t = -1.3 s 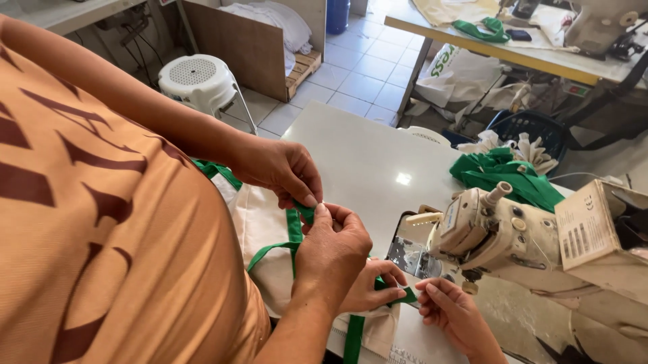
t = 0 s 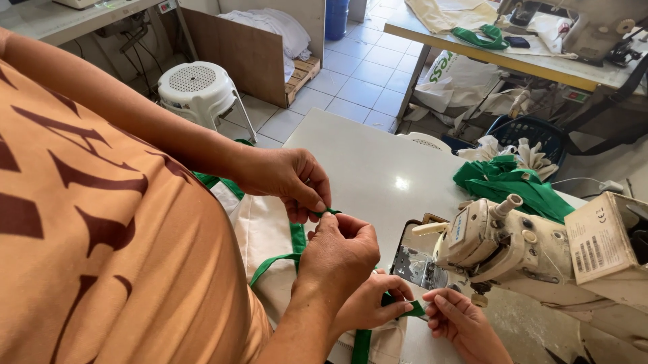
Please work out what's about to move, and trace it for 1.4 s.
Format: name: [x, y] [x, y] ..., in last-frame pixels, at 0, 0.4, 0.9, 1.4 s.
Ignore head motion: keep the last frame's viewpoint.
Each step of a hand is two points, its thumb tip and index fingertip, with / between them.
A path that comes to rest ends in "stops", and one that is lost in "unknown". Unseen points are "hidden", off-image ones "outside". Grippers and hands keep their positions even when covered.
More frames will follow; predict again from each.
left hand: [311, 221]/[317, 230] [315, 236]/[309, 250] [327, 242]/[399, 283] [330, 265]/[408, 299]

